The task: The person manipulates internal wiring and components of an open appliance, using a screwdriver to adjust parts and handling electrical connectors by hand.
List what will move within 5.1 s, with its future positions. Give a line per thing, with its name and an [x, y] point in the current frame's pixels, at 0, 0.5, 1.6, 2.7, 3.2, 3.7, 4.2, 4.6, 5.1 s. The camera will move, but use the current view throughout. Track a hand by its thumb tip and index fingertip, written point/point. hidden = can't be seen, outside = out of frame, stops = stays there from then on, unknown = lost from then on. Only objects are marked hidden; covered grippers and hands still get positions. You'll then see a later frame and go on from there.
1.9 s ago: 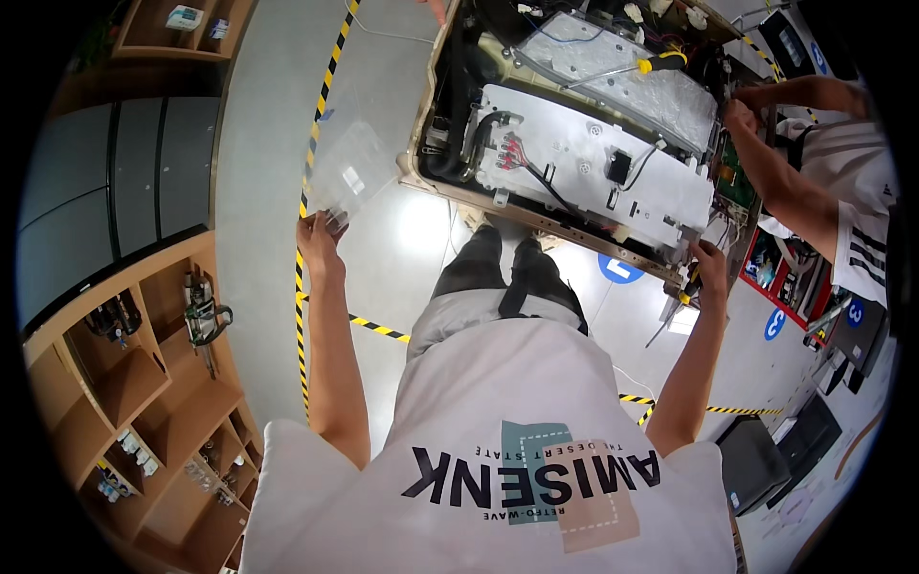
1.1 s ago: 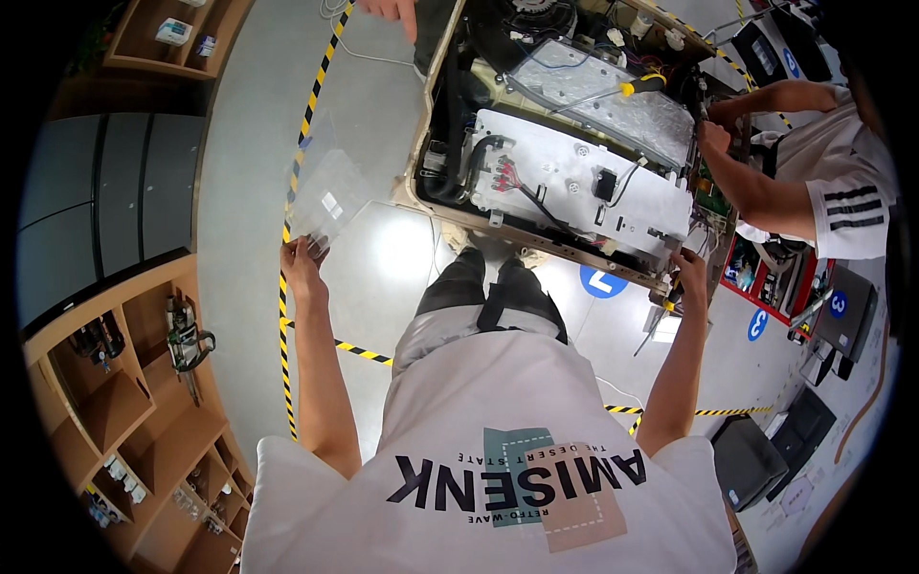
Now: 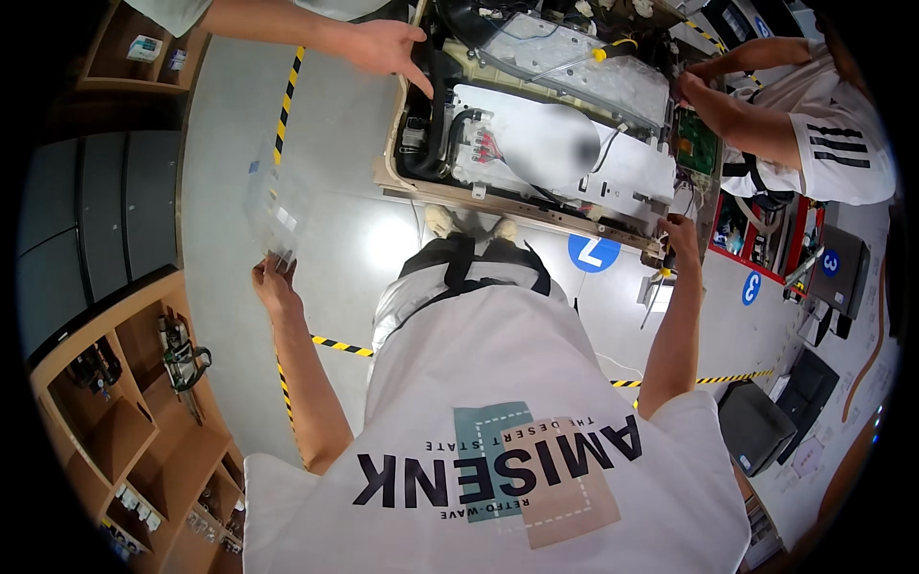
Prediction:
clear plastic compartment box: [280, 217] [291, 219] [300, 230] [498, 172] [555, 163] [560, 165] [585, 176] [597, 182] [597, 182]
yellow and black screwdriver: [661, 283] [659, 282] [658, 276] [656, 280] [645, 293] [633, 275] [611, 244] [444, 268] [423, 241]
left hand: [268, 253]/[269, 258] [279, 258]/[280, 260] [287, 272]/[288, 275] [453, 197]/[451, 200] [521, 179]/[514, 179] [523, 184]/[511, 178] [538, 284]/[542, 254] [427, 278]/[430, 271] [372, 224]/[350, 220]
right hand: [662, 219]/[664, 219] [660, 221]/[663, 217] [663, 212]/[670, 205] [660, 220]/[660, 215] [648, 232]/[646, 228] [623, 229]/[623, 223] [584, 226]/[583, 212] [428, 234]/[430, 221] [461, 242]/[471, 236]

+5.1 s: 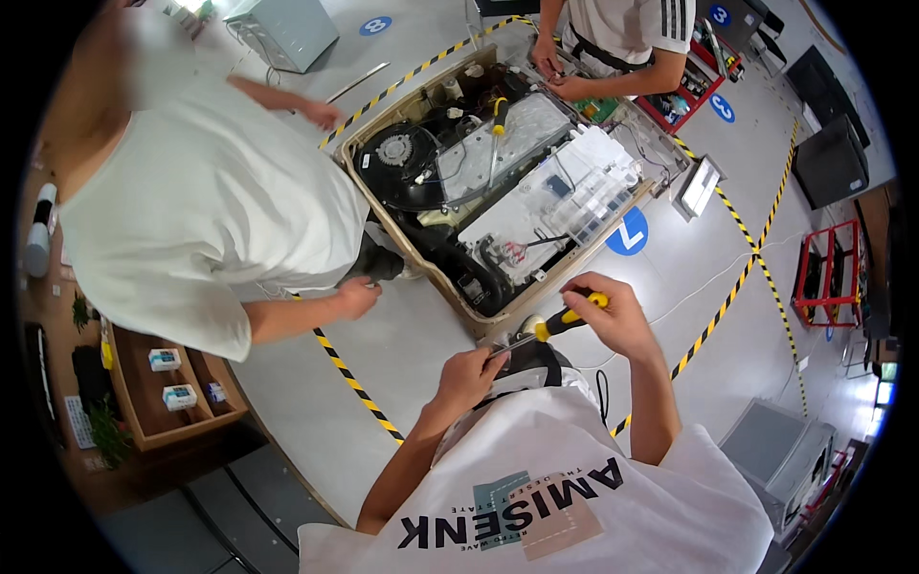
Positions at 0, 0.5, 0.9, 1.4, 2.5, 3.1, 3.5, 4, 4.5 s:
yellow and black screwdriver: [546, 329] [558, 311] [525, 327] [466, 338] [426, 264] [420, 248] [415, 247] [420, 247] [423, 246]
left hand: [505, 357]/[489, 370] [499, 326]/[476, 330] [451, 298]/[447, 297] [401, 294]/[400, 291] [401, 206]/[398, 205] [428, 102]/[431, 96] [455, 102]/[465, 99] [463, 89]/[462, 81] [472, 83]/[463, 79]
right hand: [567, 299]/[567, 293] [589, 291]/[587, 298] [573, 326]/[561, 341] [509, 346]/[501, 355] [427, 290]/[446, 298] [403, 264]/[414, 280] [399, 259]/[409, 277] [404, 257]/[412, 277] [408, 256]/[416, 275]

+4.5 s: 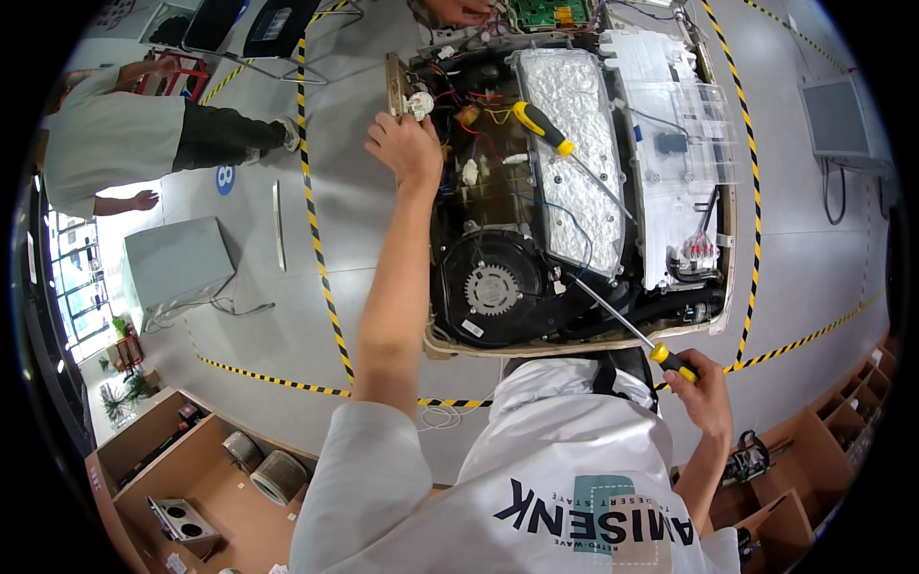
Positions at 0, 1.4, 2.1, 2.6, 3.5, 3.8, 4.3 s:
yellow and black screwdriver: [649, 344] [641, 335] [641, 328] [640, 323] [639, 320] [581, 241] [360, 132]
left hand: [425, 120]/[410, 126] [422, 122]/[418, 113] [423, 123]/[419, 113] [423, 123]/[417, 114] [428, 121]/[420, 113] [417, 139]/[417, 138] [380, 117]/[381, 128]
right hand: [664, 375]/[674, 371] [656, 363]/[669, 358] [656, 356]/[670, 350] [653, 351]/[667, 345] [654, 349]/[667, 339] [601, 280]/[610, 270] [441, 144]/[451, 150]

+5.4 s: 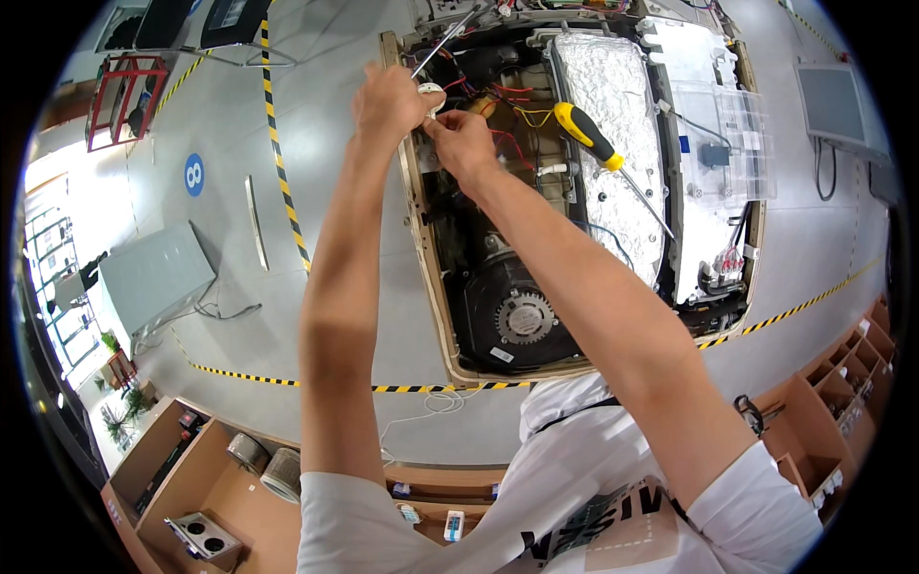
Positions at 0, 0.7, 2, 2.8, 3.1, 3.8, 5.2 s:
yellow and black screwdriver: [419, 72] [419, 71] [418, 70] [410, 70] [396, 77] [404, 88] [421, 79]
left hand: [441, 97]/[407, 93] [444, 97]/[410, 88] [447, 89]/[415, 91] [431, 78]/[413, 88] [419, 81]/[418, 79] [419, 91]/[416, 75] [447, 98]/[418, 90]
right hand: [423, 122]/[433, 134] [423, 122]/[430, 135] [423, 103]/[430, 120] [422, 115]/[423, 130] stops

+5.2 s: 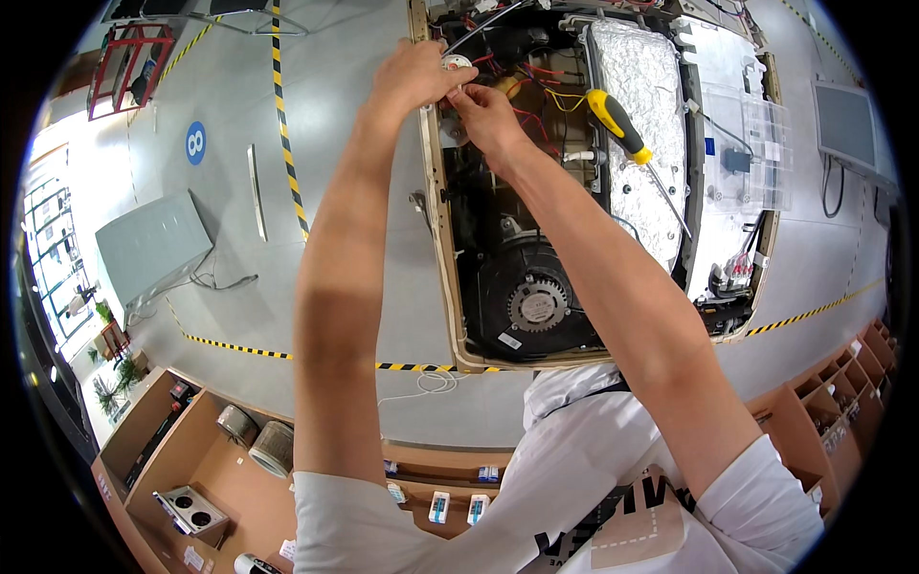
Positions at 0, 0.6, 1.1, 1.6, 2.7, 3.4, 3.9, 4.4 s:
yellow and black screwdriver: [445, 52] [446, 50] [447, 52] [447, 53] [447, 52] [422, 60] [416, 360] [453, 418]
left hand: [472, 73]/[441, 62] [471, 74]/[442, 61] [473, 75]/[440, 52] [473, 79]/[439, 50] [472, 77]/[440, 49] [442, 51]/[427, 42] [412, 349]/[420, 351] [441, 408]/[458, 405]
right hand: [447, 89]/[439, 102] [445, 93]/[445, 105] [454, 93]/[451, 103] [453, 94]/[454, 104] [465, 110]/[474, 104] [624, 311]/[623, 300] [665, 355]/[663, 347] [625, 362]/[622, 357]

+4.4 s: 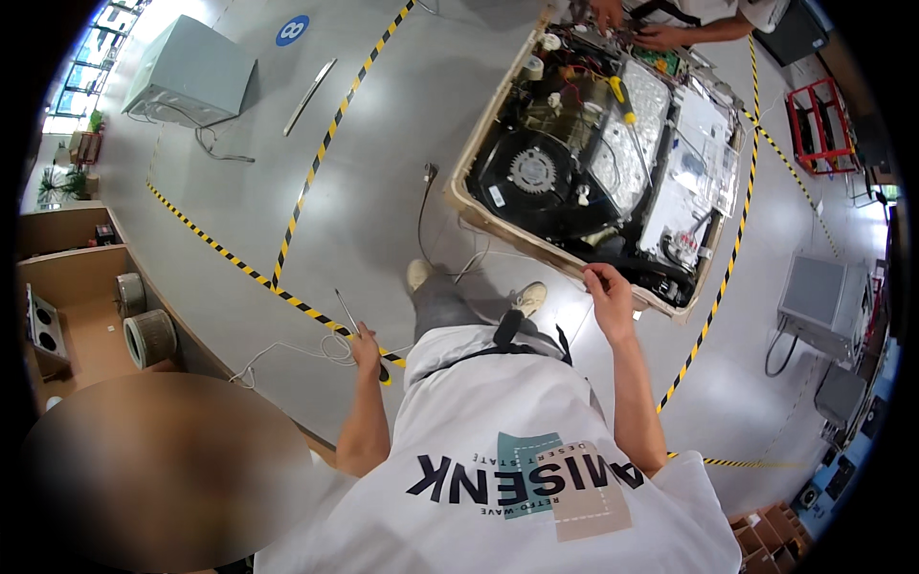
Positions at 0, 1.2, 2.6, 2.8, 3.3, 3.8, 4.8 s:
yellow and black screwdriver: [363, 342] [392, 73] [533, 12] [532, 19] [530, 23] [529, 22] [524, 29]
left hand: [360, 321]/[374, 335] [397, 46]/[407, 60] [542, 29]/[561, 34] [541, 41]/[559, 41] [542, 46]/[557, 47] [542, 46]/[555, 45] [542, 42]/[555, 54]
right hand: [586, 272]/[583, 270] [379, 90]/[422, 54] [543, 63]/[549, 71] [540, 58]/[542, 65] [537, 56]/[535, 62] stops

